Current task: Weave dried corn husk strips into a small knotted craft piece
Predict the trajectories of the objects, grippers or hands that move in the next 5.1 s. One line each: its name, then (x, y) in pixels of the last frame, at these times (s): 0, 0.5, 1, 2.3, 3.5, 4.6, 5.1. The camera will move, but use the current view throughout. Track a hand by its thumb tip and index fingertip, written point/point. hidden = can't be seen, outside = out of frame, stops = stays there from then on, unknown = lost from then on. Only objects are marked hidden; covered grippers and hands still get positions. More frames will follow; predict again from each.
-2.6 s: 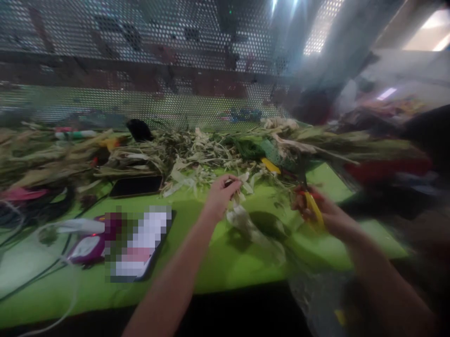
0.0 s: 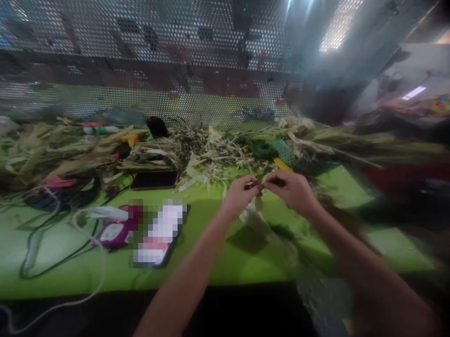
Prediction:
yellow-handled scissors: hidden hidden hidden hidden (346, 218) (286, 198) (298, 210)
knotted corn husk craft piece: (259, 187) (267, 184) (268, 183) (259, 184) (257, 179) (255, 181) (251, 175)
left hand: (264, 185)/(262, 187) (264, 183)/(264, 183) (268, 187)/(267, 191) (260, 189)/(261, 188) (259, 177)/(251, 178) (259, 179)/(255, 180) (255, 173)/(250, 174)
right hand: (265, 185)/(265, 183) (272, 183)/(272, 186) (272, 184)/(273, 189) (265, 189)/(263, 188) (336, 222)/(332, 205) (275, 206)/(271, 198) unknown

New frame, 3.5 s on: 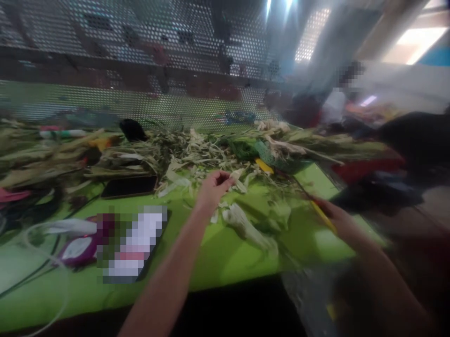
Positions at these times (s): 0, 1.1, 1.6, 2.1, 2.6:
yellow-handled scissors: (318, 210) (265, 196) (275, 206) (289, 220) hidden
left hand: (238, 177)/(231, 179) (238, 179)/(235, 181) (234, 174)/(230, 175) (237, 179)/(230, 179) (231, 175)/(222, 171)
right hand: (310, 214)/(306, 199) (255, 204)/(252, 197) unknown

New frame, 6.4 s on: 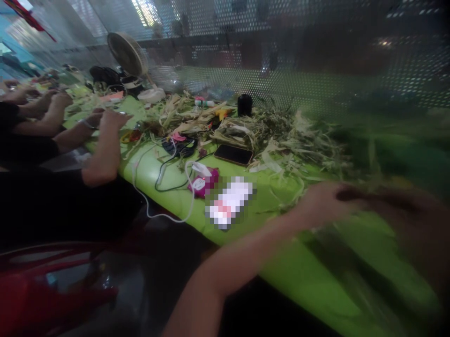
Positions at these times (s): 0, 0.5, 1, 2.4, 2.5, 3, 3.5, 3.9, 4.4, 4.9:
knotted corn husk craft piece: hidden (358, 194) (360, 193) (370, 196) (369, 194) (369, 198) (364, 196) (369, 196) (365, 199) (373, 202)

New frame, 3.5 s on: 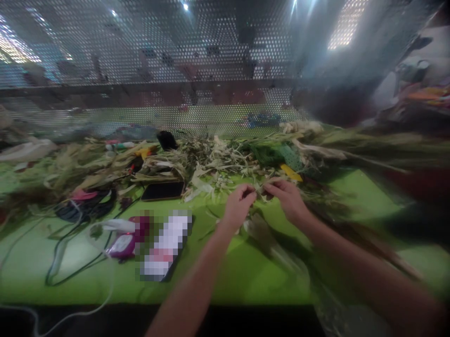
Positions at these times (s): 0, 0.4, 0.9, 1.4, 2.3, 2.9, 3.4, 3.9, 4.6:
left hand: (256, 194)/(256, 197) (260, 193)/(258, 194) (258, 193)/(256, 193) (261, 191)/(257, 192) (259, 190)/(256, 191) (259, 190)/(258, 193) (262, 193)/(265, 194) (264, 194)/(267, 196) (267, 191)/(266, 193)
right hand: (263, 186)/(264, 192) (260, 189)/(266, 193) (266, 185)/(264, 195) (287, 201)/(286, 201) (262, 196)/(257, 192) (263, 194)/(261, 195) (266, 192)/(266, 194) stops

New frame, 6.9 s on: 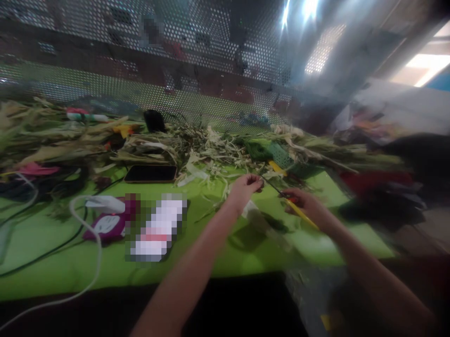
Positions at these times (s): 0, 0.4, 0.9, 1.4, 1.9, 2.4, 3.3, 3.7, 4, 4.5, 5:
yellow-handled scissors: (290, 203) (292, 205) (295, 218) stops
knotted corn husk craft piece: (262, 180) (261, 181) (260, 180) (243, 177) (245, 183) (241, 180) (247, 173) stops
left hand: (267, 181)/(261, 184) (265, 179)/(260, 182) (261, 178)/(258, 181) (238, 169)/(236, 171) (234, 203)/(233, 199) (230, 189)/(230, 185) (251, 175)/(244, 173) (252, 173)/(244, 174) (250, 173)/(243, 176) stops
right hand: (282, 210)/(279, 195) (297, 211)/(291, 201) (267, 181)/(264, 175) (258, 169)/(257, 169) (254, 168)/(253, 168) (249, 172)/(248, 171) (253, 169)/(250, 169) (252, 171)/(250, 172) (253, 172)/(251, 174) (250, 174)/(249, 173) (255, 169)/(252, 170)

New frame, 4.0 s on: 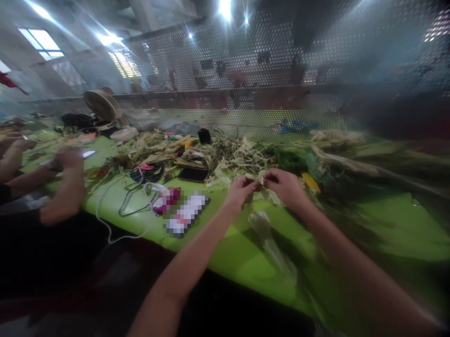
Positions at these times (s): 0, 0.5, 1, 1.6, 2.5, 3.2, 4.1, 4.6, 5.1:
knotted corn husk craft piece: (261, 182) (256, 182) (257, 180) (257, 181) (260, 183) (260, 185) (247, 181) (251, 181) (252, 181)
left hand: (260, 182)/(256, 184) (256, 180)/(254, 182) (258, 181)/(255, 182) (261, 182)/(257, 182) (258, 182)/(257, 183) (257, 181)/(257, 185) (243, 171)/(242, 171) (248, 174)/(245, 175) (244, 169)/(242, 172)
right hand: (264, 182)/(263, 183) (261, 183)/(261, 182) (265, 179)/(262, 179) (264, 179)/(261, 176) (263, 181)/(263, 183) (263, 183)/(263, 186) (249, 187)/(252, 184) (255, 188)/(256, 191) (253, 186)/(259, 192)

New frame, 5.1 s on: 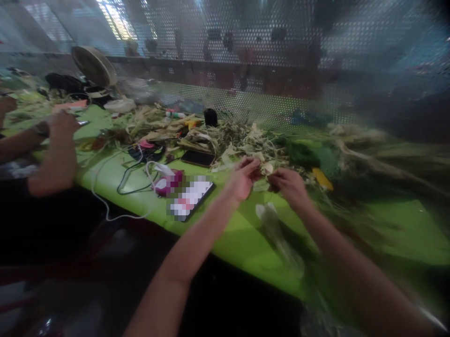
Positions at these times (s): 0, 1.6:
knotted corn husk craft piece: (265, 170) (254, 167)
left hand: (259, 157)/(255, 160) (245, 150)/(241, 152)
right hand: (265, 176)/(270, 183) (264, 189)/(263, 181)

